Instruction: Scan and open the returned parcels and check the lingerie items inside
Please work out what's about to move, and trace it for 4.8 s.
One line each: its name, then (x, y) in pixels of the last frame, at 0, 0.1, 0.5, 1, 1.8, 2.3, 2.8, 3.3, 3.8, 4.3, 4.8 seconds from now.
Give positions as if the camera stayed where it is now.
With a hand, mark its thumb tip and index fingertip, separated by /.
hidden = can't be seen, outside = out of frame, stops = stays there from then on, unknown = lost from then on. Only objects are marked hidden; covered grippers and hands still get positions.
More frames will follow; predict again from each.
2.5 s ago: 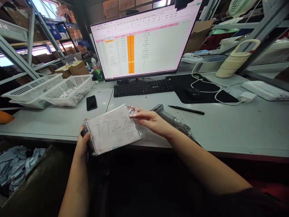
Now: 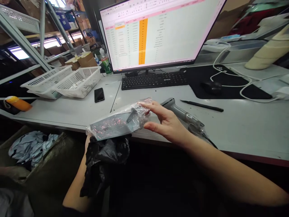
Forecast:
light blue beauty product box: (115, 125) (116, 126) (122, 123) (126, 126) (123, 130) (126, 128) (127, 128) (127, 125) (123, 124) (124, 125) (133, 126)
clear plastic bag: (118, 122) (119, 122) (124, 119) (126, 123) (123, 127) (126, 127) (128, 126) (128, 124) (123, 122) (123, 123) (130, 125)
white paper marked 7722: hidden hidden (122, 112) (125, 118) (122, 125) (126, 125) (127, 125) (127, 121) (118, 114) hidden hidden
black plastic mailer bag: hidden hidden hidden (108, 168) (114, 165) (120, 172) hidden hidden hidden (105, 154) hidden
right hand: (142, 125)/(136, 107) (142, 122)/(138, 113) (152, 109)/(153, 113) (153, 114)/(157, 118) (150, 131)/(155, 134) (152, 127)/(156, 130) (156, 124)/(159, 126) (154, 122)/(158, 126) (153, 115)/(156, 107) (152, 109)/(147, 99) (140, 98)/(145, 101)

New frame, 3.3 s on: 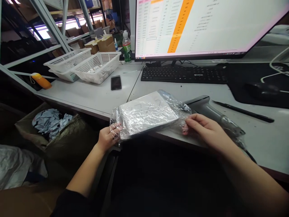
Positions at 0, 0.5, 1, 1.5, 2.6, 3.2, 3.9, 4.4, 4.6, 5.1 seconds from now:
light blue beauty product box: (147, 117) (146, 114) (149, 116) (155, 119) (152, 129) (148, 131) (148, 133) (127, 126) (123, 126) (119, 127)
clear plastic bag: (149, 116) (146, 113) (148, 113) (156, 117) (153, 120) (153, 114) (156, 97) (148, 103) (151, 105) (151, 111)
white paper marked 7722: (148, 113) (142, 103) hidden hidden (151, 123) (149, 128) (145, 141) (122, 132) (117, 130) (116, 130)
black plastic mailer bag: hidden hidden (121, 141) hidden hidden hidden (131, 167) (134, 168) (129, 167) (126, 166)
left hand: (120, 134)/(122, 128) (126, 129)/(117, 115) (115, 105)/(114, 111) (131, 126)/(123, 105) (115, 123)/(121, 106) (121, 111)/(117, 100) (126, 141)/(124, 135) (121, 143)/(129, 135) (117, 142)/(123, 134) (119, 141)/(117, 131)
right hand: (183, 118)/(185, 124) (186, 110)/(189, 102) (194, 101)/(185, 90) (180, 86)/(184, 91) (157, 120)/(150, 113) (173, 74)/(171, 73) outside/(154, 14) (166, 29)/(158, 38) (199, 49)/(206, 38) unknown

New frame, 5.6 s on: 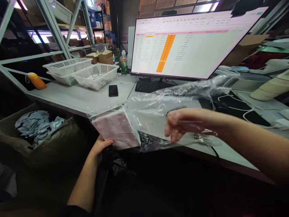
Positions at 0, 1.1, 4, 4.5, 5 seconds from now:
light blue beauty product box: (116, 128) (134, 136) hidden (141, 91) (138, 101)
clear plastic bag: (156, 115) (173, 137) hidden hidden (72, 100)
white paper marked 7722: (116, 129) (154, 137) hidden (150, 100) (154, 119)
black plastic mailer bag: (117, 166) (127, 173) hidden hidden hidden
left hand: (113, 140)/(111, 131) (121, 140)/(122, 135) unknown
right hand: (176, 120)/(177, 130) (156, 121)/(160, 122) unknown

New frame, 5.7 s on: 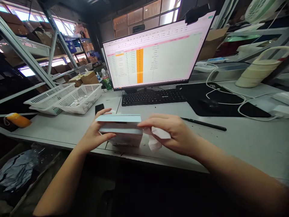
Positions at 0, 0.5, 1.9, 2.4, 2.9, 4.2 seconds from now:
light blue beauty product box: (121, 129) (127, 141) (122, 127) outside hidden hidden
white paper marked 7722: (157, 139) (162, 147) (151, 134) hidden hidden (2, 170)
left hand: (115, 134)/(115, 119) (108, 152)/(121, 158) (121, 132)/(110, 113) outside/(2, 173) (40, 179)/(51, 154) (5, 182)/outside
right hand: (148, 129)/(138, 127) (153, 140)/(140, 140) (133, 123)/(126, 113) unknown

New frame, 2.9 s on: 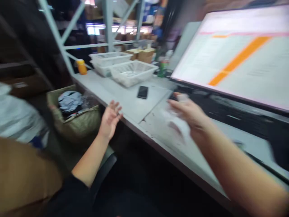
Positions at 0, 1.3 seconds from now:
left hand: (109, 112)/(111, 101) (74, 102)/(71, 94)

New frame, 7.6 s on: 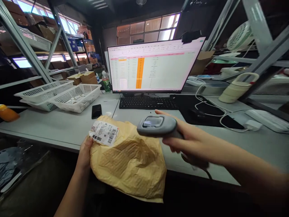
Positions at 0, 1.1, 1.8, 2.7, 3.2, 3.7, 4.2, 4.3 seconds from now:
yellow padded envelope: (129, 158) (129, 151) (130, 153) (131, 150) (131, 149) (134, 149) (133, 154) (130, 154)
black computer mouse: (197, 116) (197, 116) (197, 116) (201, 114) (201, 113) (198, 109) (198, 114) (198, 114)
left hand: (93, 136)/(96, 130) (94, 133)/(97, 133) (97, 132)/(98, 129) (96, 134)/(96, 131) (96, 135)/(96, 132) (101, 131)/(99, 129) (101, 132)/(98, 128) (99, 133)/(96, 129)
right hand: (162, 138)/(155, 110) (166, 108)/(163, 106) (189, 132)/(181, 126) (192, 110)/(198, 109) (193, 110)/(198, 108) (191, 106)/(192, 105) unknown

